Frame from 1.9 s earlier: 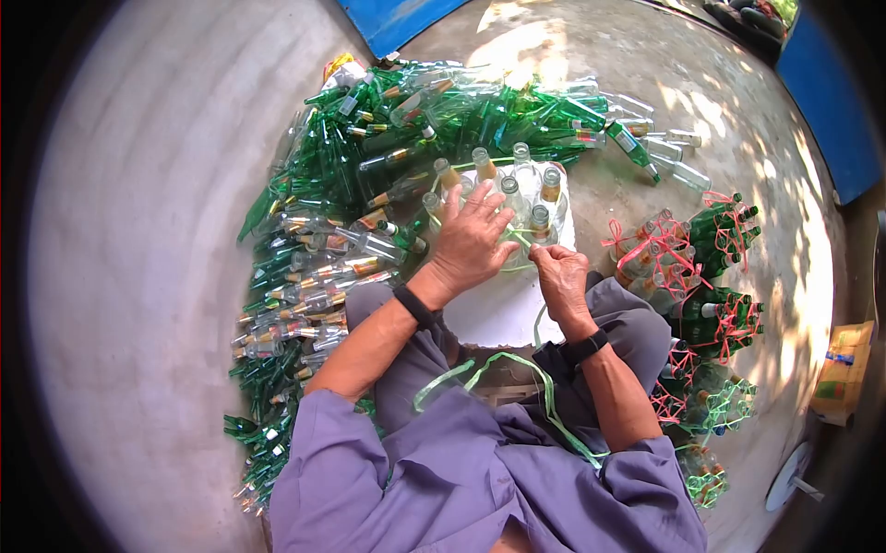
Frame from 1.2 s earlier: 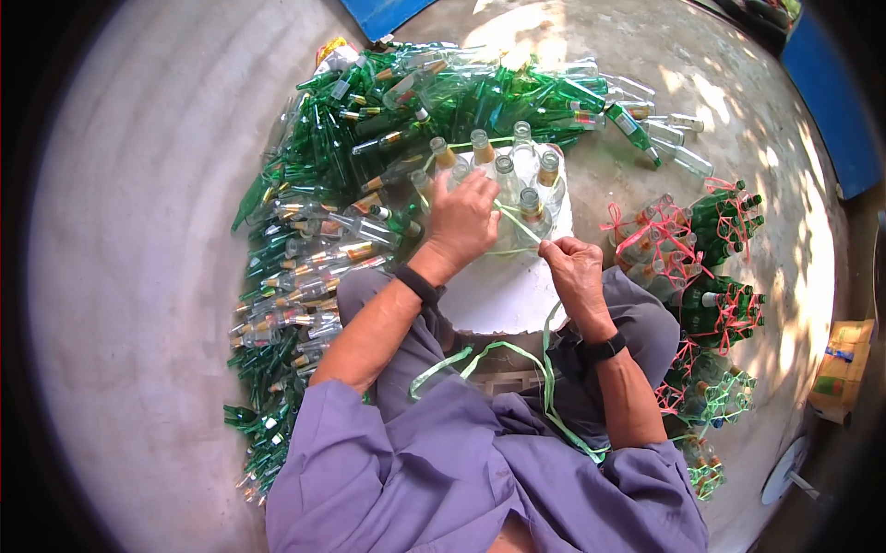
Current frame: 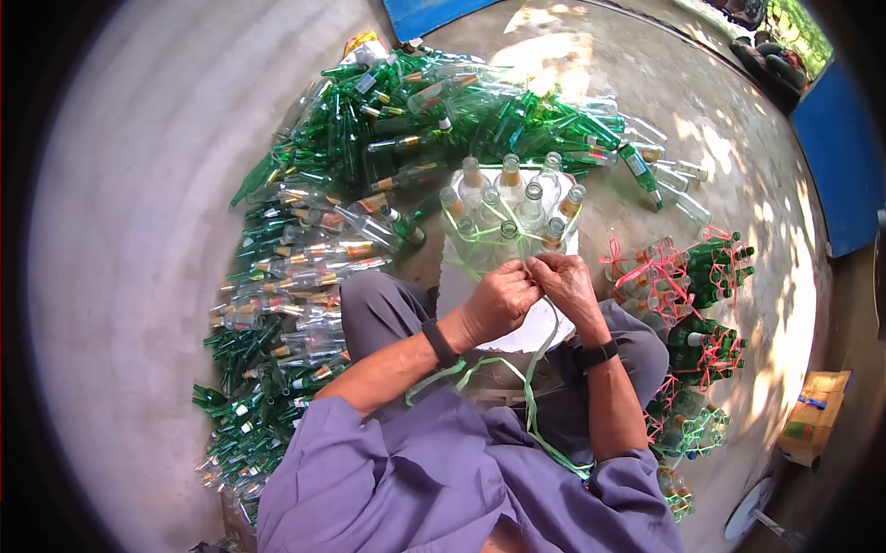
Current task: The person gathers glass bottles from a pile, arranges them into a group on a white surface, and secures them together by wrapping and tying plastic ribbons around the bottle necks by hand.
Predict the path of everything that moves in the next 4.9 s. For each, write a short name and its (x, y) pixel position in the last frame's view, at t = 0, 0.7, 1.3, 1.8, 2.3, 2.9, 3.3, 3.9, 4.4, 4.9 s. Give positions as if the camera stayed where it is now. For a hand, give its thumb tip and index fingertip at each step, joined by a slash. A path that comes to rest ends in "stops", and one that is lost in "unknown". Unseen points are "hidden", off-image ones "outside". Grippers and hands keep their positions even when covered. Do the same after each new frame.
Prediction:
light green plastic ribbon: (534, 274) (526, 277) (524, 252) (536, 251) (540, 251) (537, 253) (535, 258) (538, 256) (551, 239) (560, 217)
left hand: (529, 298)/(541, 290) (515, 323)/(532, 318) (490, 242)/(444, 196) (477, 235)/(442, 189) (476, 237)/(447, 189) (511, 244)/(515, 206) (510, 239)/(516, 209) (516, 240)/(517, 213) (521, 237)/(519, 215) (515, 246)/(520, 215)
right hand: (533, 262)/(533, 263) (520, 249)/(516, 256) (527, 249)/(521, 255) (537, 252)/(531, 255) (546, 253)/(542, 260) (543, 253)/(541, 262) (537, 258)/(533, 265) (540, 255)/(539, 262) (554, 237)/(563, 248) (562, 209)/(570, 218)

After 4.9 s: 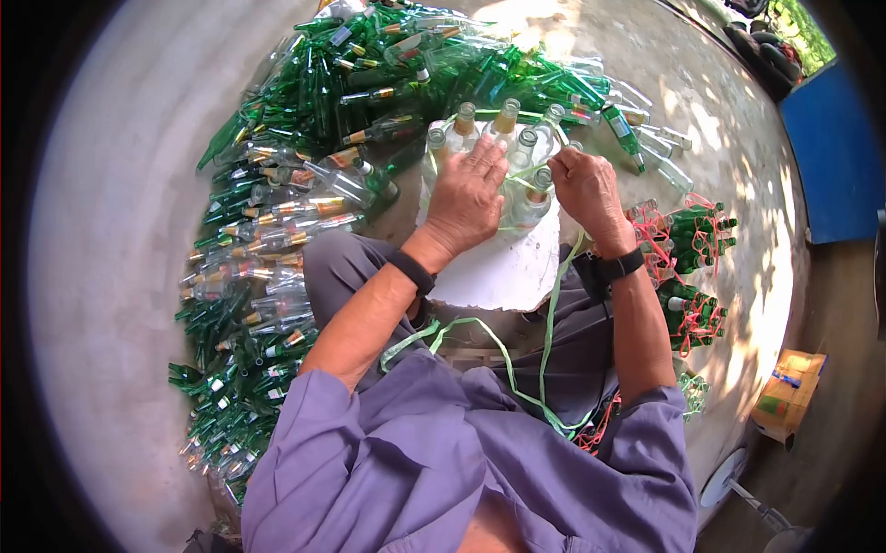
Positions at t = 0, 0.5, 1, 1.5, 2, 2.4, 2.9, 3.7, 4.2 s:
light green plastic ribbon: (550, 169) (564, 175) (563, 186) (556, 181) (546, 185) (554, 182) (552, 168) (559, 184) (574, 187)
left hand: (500, 197)/(507, 164) (500, 201)/(510, 162) (500, 203)/(510, 162) (529, 180)/(551, 160) (539, 191)/(557, 167) (549, 192)/(565, 165) (510, 140)/(526, 135) (502, 127)/(510, 127) (547, 190)/(553, 162)
right hand: (552, 160)/(560, 170) (564, 173)/(569, 179) (566, 183)/(564, 187) (549, 180)/(547, 184) (544, 178)/(544, 189) (547, 173)/(545, 176) (553, 176)/(545, 185) (567, 186)/(560, 196) (579, 186)/(572, 203)

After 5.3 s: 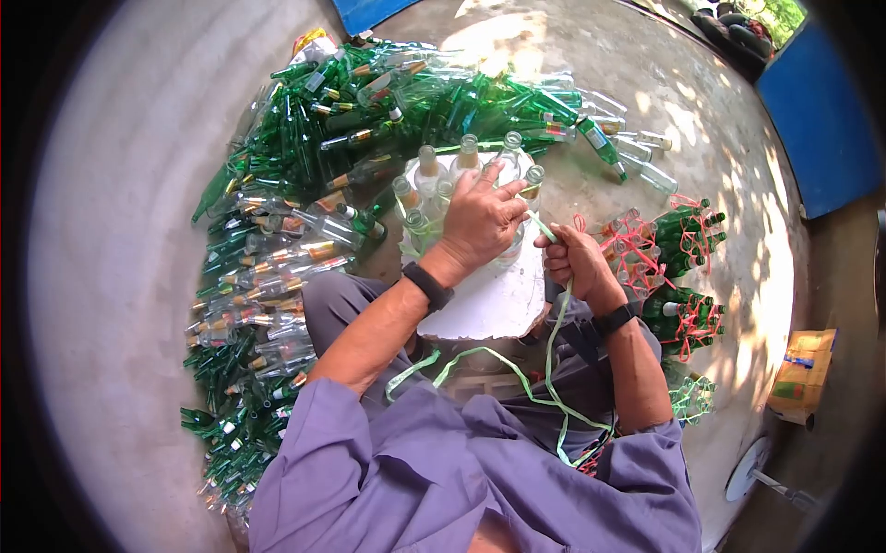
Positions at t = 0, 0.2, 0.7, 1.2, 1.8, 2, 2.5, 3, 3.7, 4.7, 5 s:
light green plastic ribbon: (551, 238) (538, 241) (546, 232) (540, 238) (534, 241) (531, 242) (523, 230) (531, 207) (533, 204) (541, 174) (545, 177)
left hand: (524, 216)/(522, 208) (523, 216)/(521, 208) (516, 222)/(522, 216) (513, 226)/(522, 225) (522, 237)/(523, 234) (517, 241)/(520, 238) (513, 247)/(530, 241) (512, 224)/(509, 192) (509, 225)/(506, 195) (506, 223)/(503, 195) (491, 244)/(485, 203)
right hand: (552, 228)/(543, 245) (520, 258)/(529, 245) (498, 258)/(512, 254) (492, 257)/(496, 243) (529, 222)/(534, 242) (527, 217)/(523, 228) (529, 208)/(525, 215) (532, 199)/(532, 207) (533, 203)/(536, 217) (538, 176)/(536, 177) (539, 175)/(536, 180)

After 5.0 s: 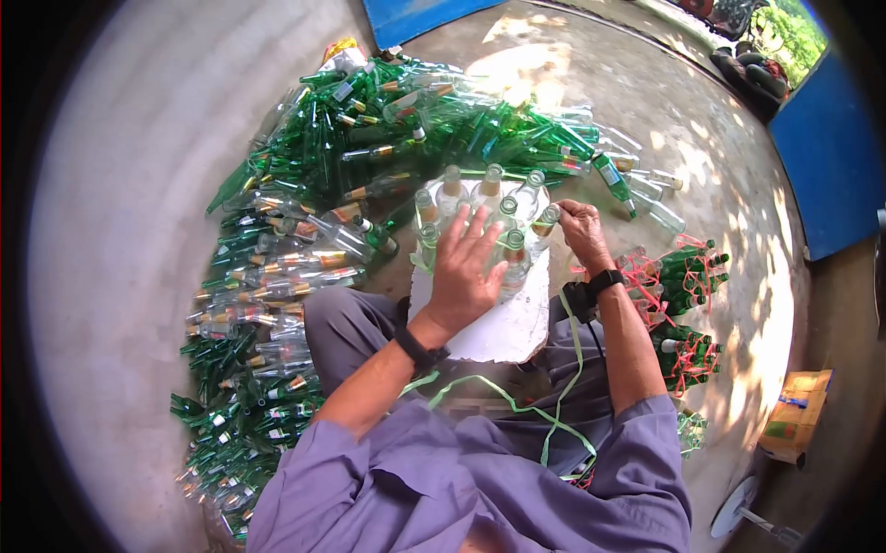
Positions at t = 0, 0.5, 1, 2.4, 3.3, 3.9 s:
light green plastic ribbon: (559, 210) (558, 213) (548, 229) (551, 226) (550, 207) (540, 206)
left hand: (504, 270)/(502, 230) (459, 259)/(420, 228) (433, 234)/(430, 205) (429, 250)/(416, 221) (522, 228)/(529, 209) (524, 209)/(530, 203)
right hand: (554, 208)/(551, 212) (555, 211)/(551, 215) (546, 224)/(548, 235) (546, 221)/(544, 230) (552, 206)/(557, 208) (538, 205)/(537, 214)

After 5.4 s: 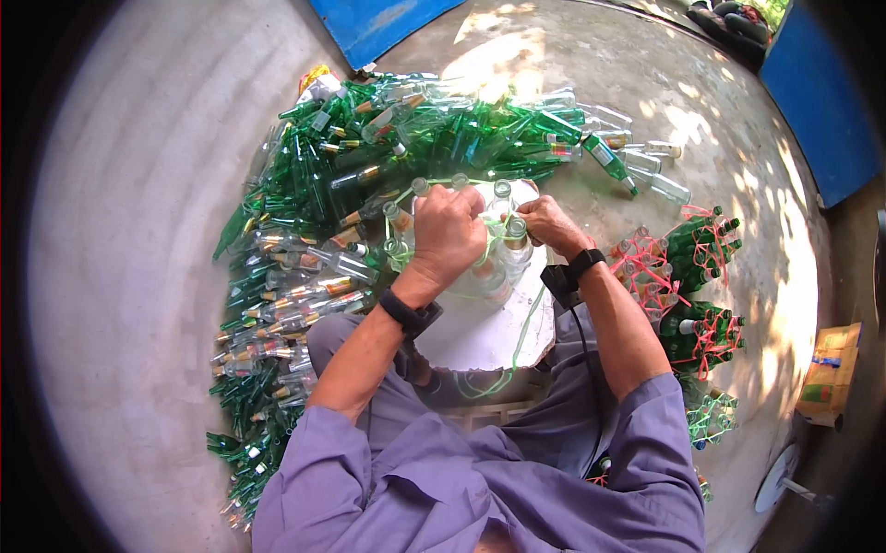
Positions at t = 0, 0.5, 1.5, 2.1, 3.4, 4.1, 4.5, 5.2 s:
bundle of clear glass bottles: (457, 239) (458, 240) (457, 239) (468, 240) (466, 237) (461, 239) (449, 252) (442, 258)
light green plastic ribbon: (515, 214) (515, 213) (526, 203) (536, 198) (547, 226) (535, 257) (514, 299) (564, 285)
left hand: (474, 220)/(477, 213) (456, 208)/(460, 206) (496, 233)/(522, 212) (495, 237)/(524, 217) (533, 214)/(527, 215) (527, 230)/(528, 231) (506, 277)/(516, 268) (506, 300)/(508, 297)
right hand: (501, 213)/(515, 232) (502, 213)/(514, 229) (523, 199)/(535, 205) (536, 196)/(551, 205) (558, 231)/(548, 226) (514, 274)/(519, 253) (491, 300)/(508, 285) (591, 257)/(590, 261)

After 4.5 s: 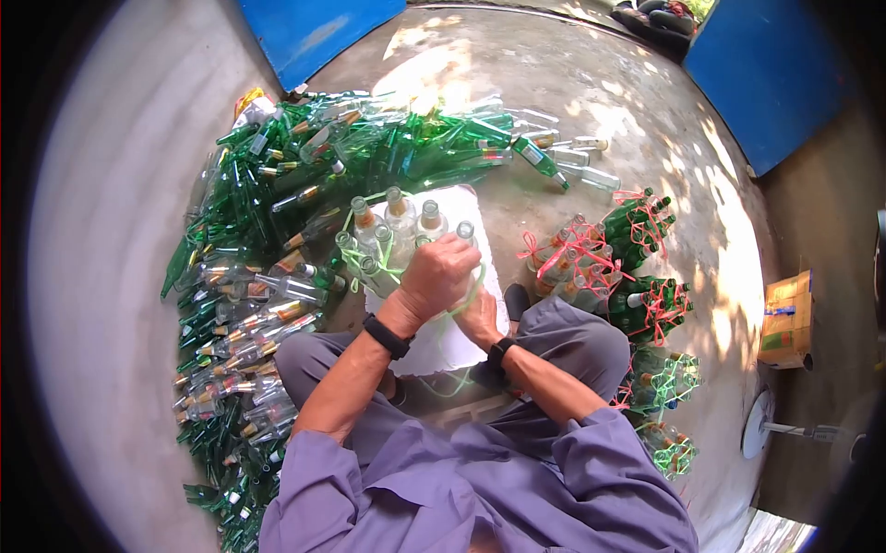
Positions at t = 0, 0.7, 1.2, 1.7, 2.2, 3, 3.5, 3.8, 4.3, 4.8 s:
light green plastic ribbon: (471, 293) (517, 272) (471, 284) (475, 285) (467, 276) (464, 269) (446, 285) (451, 285) (453, 291) (460, 288)
left hand: (464, 270)/(472, 260) (467, 291)/(469, 288) (470, 299)/(466, 297) (475, 308)/(478, 299) (420, 301)/(377, 264) (412, 286)/(377, 245) (393, 290)/(378, 240) (390, 285)/(350, 241) (393, 272)/(350, 244) (392, 273)/(356, 239)
right hand: (447, 299)/(460, 283) (536, 245)/(536, 250) (466, 275)/(469, 286) (466, 286)/(459, 292) (467, 276)/(473, 283) (464, 267)/(467, 276) (450, 285)/(452, 293) (453, 286)/(457, 293) (454, 293)/(453, 299) (461, 288)/(463, 295)

